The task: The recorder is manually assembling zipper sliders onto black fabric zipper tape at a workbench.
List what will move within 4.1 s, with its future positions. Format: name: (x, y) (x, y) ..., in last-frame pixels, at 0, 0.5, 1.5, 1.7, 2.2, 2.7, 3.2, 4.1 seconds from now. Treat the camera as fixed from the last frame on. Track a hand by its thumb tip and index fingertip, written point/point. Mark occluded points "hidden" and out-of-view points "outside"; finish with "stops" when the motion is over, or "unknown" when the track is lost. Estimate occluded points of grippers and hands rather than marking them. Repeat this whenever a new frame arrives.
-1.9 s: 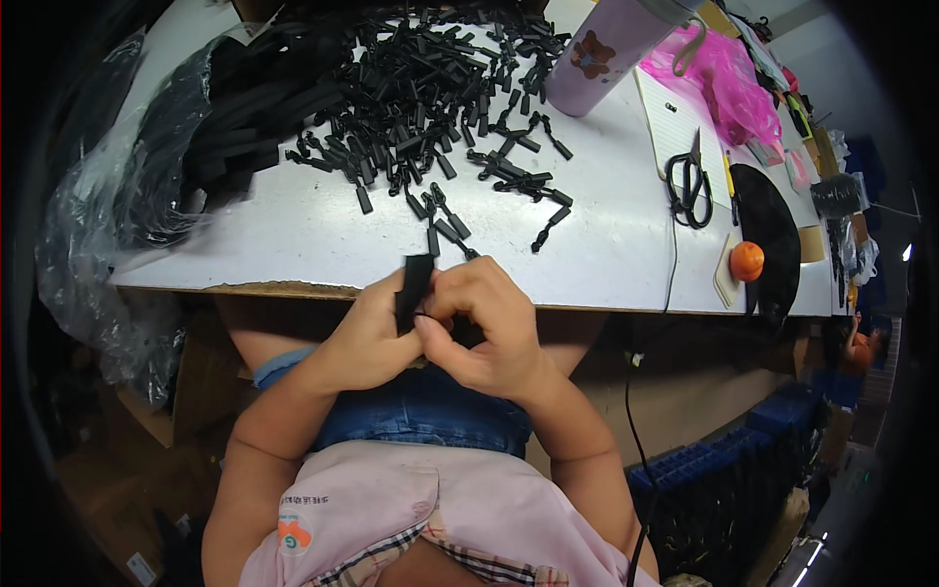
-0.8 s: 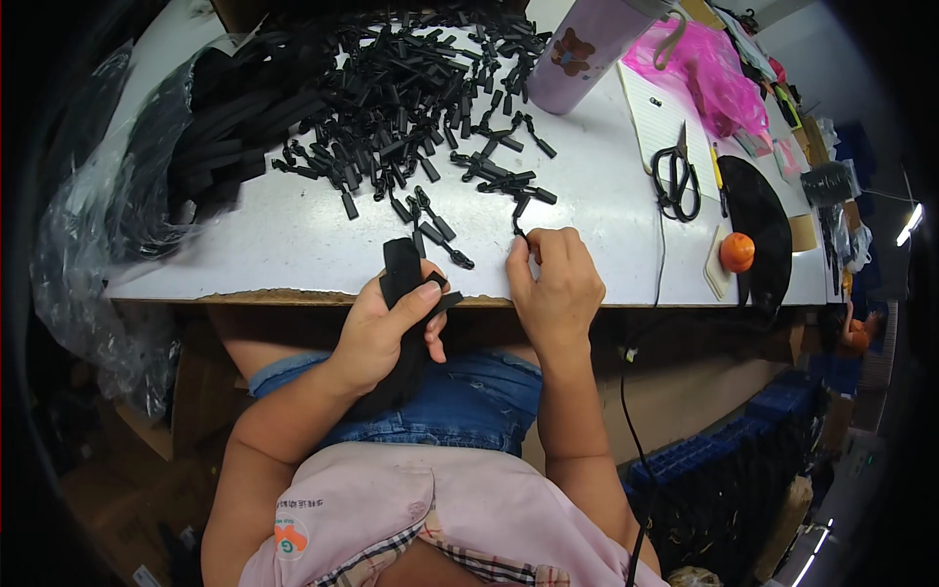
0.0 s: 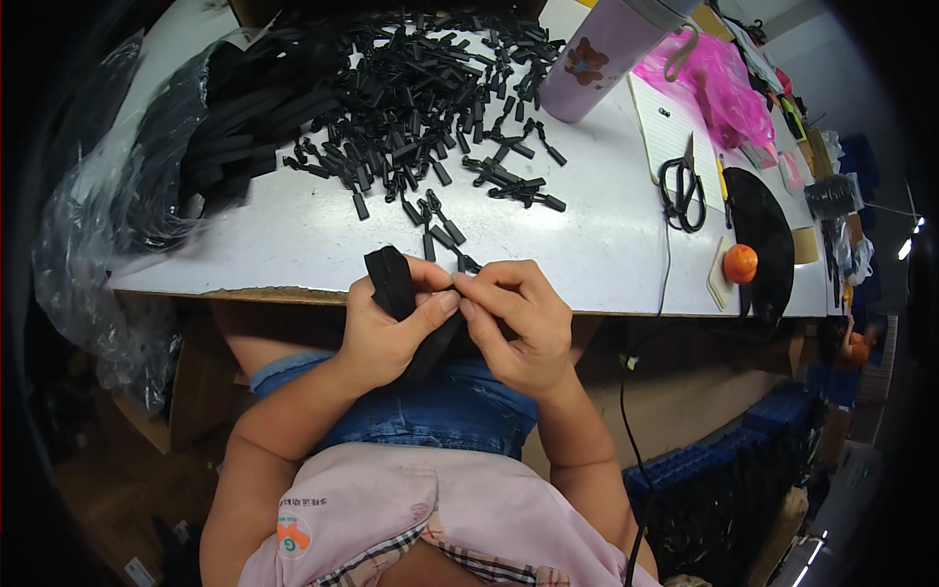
black zipper tape: (401, 296) (387, 283) (384, 276) (385, 277) (390, 270) (396, 257) (397, 269) (388, 282)
black zipper slider with pull tab: (493, 262) (459, 290) (447, 266) (450, 258) (453, 258) (464, 249) (462, 264) (437, 261)
left hand: (451, 295)/(452, 280) (441, 294)/(450, 275) (438, 277)/(451, 257) (438, 277)/(449, 259) (443, 271)/(457, 251) (455, 260)/(464, 240) (455, 279)/(467, 255) (436, 293)/(439, 279)
right hand: (467, 303)/(463, 282) (466, 296)/(469, 290) (453, 281)/(459, 275) (450, 278)/(462, 273) (458, 273)/(471, 271) (465, 267)/(473, 263) (469, 278)/(469, 275) (455, 282)/(458, 259)

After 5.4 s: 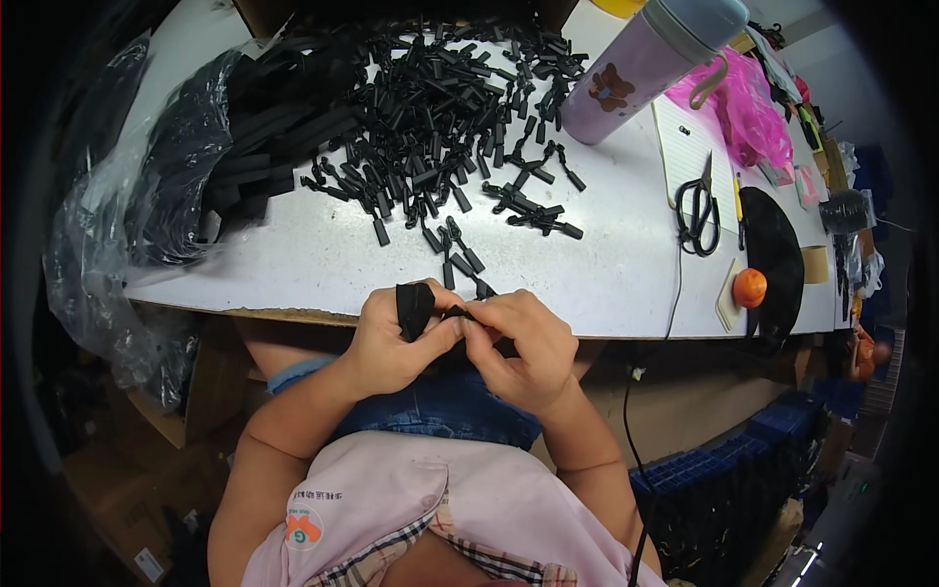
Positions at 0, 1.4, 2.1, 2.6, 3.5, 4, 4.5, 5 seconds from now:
black zipper tape: (415, 310) (283, 211) hidden hidden hidden hidden hidden hidden
bundle of black zipper tapes: (257, 144) (257, 144) (256, 121) (262, 124) (440, 59) (431, 69) (481, 46) (497, 94)
left hand: (458, 328)/(462, 317) (313, 201)/(316, 214) (235, 217)/(251, 148) (230, 156)/(254, 127) (431, 65)/(436, 42) (429, 83)/(436, 58) outside (531, 37)/(533, 42)
right hand: (473, 320)/(479, 306) (436, 364)/(434, 351) (431, 363)/(425, 323) (433, 365)/(427, 326) (520, 83)/(534, 42) (752, 76)/(714, 30) (532, 16)/outside (519, 53)/(559, 24)

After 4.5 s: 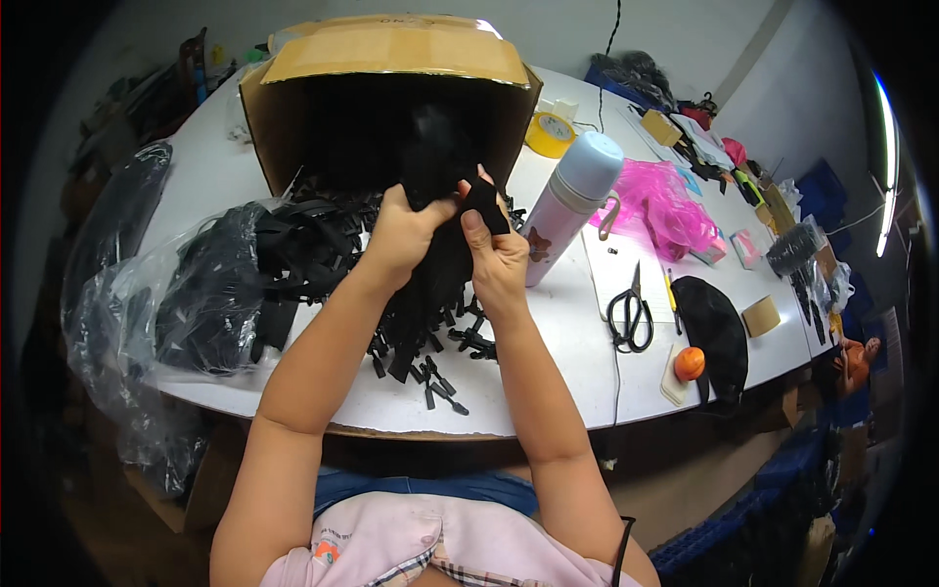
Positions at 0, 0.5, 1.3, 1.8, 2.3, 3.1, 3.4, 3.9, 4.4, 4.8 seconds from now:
bundle of black zipper tapes: (440, 235) (455, 261) (422, 236) (414, 228) (408, 231) (391, 197) (385, 203) (392, 218) (446, 242) (442, 217)
left hand: (460, 195)/(462, 186) (475, 218)/(478, 218) (426, 180)/(443, 187) (415, 176)/(432, 174) (401, 165)/(413, 165) (390, 164)/(401, 158) (378, 167)/(389, 162) (393, 184)/(408, 179) (451, 220)/(459, 216) (456, 207)/(468, 221)
right hand: (469, 215)/(471, 182) (467, 232)/(496, 197) (430, 255)/(423, 256) (429, 258)/(425, 256) (454, 231)/(438, 246) (395, 276)/(400, 272) (411, 282)/(404, 286) (473, 250)/(454, 243) (478, 240)/(496, 203) (464, 259)/(467, 222)

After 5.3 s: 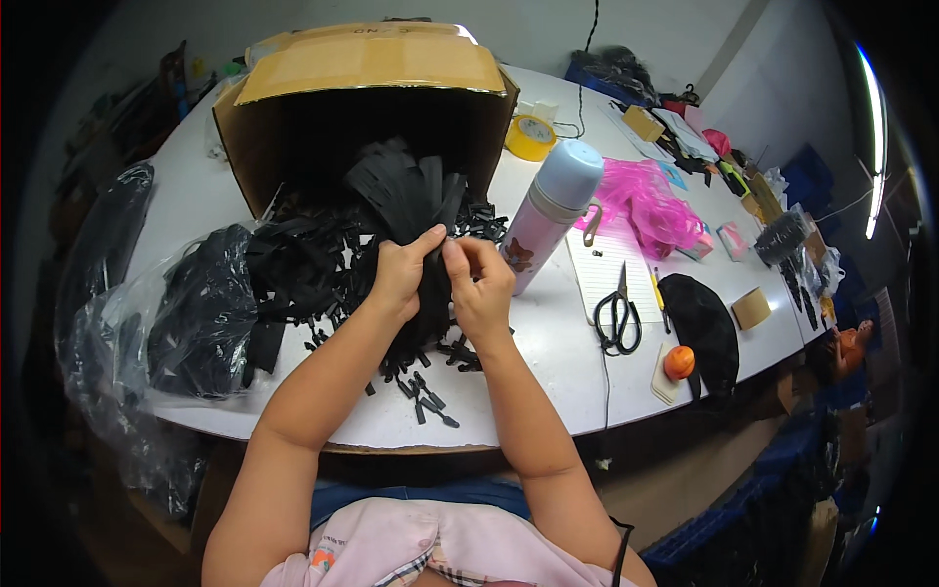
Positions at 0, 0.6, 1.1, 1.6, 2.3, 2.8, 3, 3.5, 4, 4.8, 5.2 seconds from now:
bundle of black zipper tapes: (428, 257) (437, 277) (444, 270) (454, 276) (460, 287) (457, 282) (444, 276) (449, 277) (454, 287) (298, 207) (334, 224)
left hand: (437, 225)/(440, 231) (449, 227)/(459, 238) (462, 258)/(469, 248) (466, 305)/(475, 288) (468, 321)/(481, 299) (461, 313)/(478, 296) (460, 301)/(472, 283) (481, 291)/(487, 264) (484, 300)/(487, 286) (283, 161)/(283, 149) (313, 169)/(315, 159)
right hand: (441, 252)/(456, 235) (447, 254)/(448, 253) (476, 241)/(482, 240) (524, 235)/(529, 231) (543, 234)/(552, 205) (543, 233)/(533, 227) (610, 239)/(597, 232) (479, 248)/(488, 230) (506, 241)/(516, 207) (441, 261)/(430, 256) (412, 286)/(396, 265)

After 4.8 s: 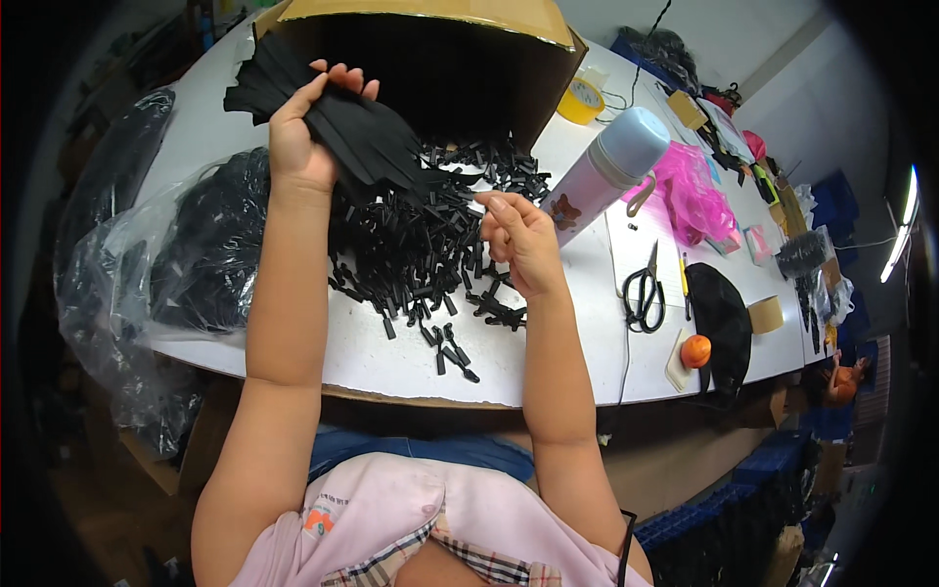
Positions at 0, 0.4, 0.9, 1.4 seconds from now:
bundle of black zipper tapes: (340, 129) (378, 151) (414, 182) (413, 189)
left hand: (330, 79)/(332, 66) (362, 91)/(366, 81) (404, 112)/(416, 101) (391, 110)/(410, 100)
right hand: (487, 206)/(474, 200) (455, 228)/(438, 204) (448, 226)/(432, 201) (459, 211)/(452, 216)

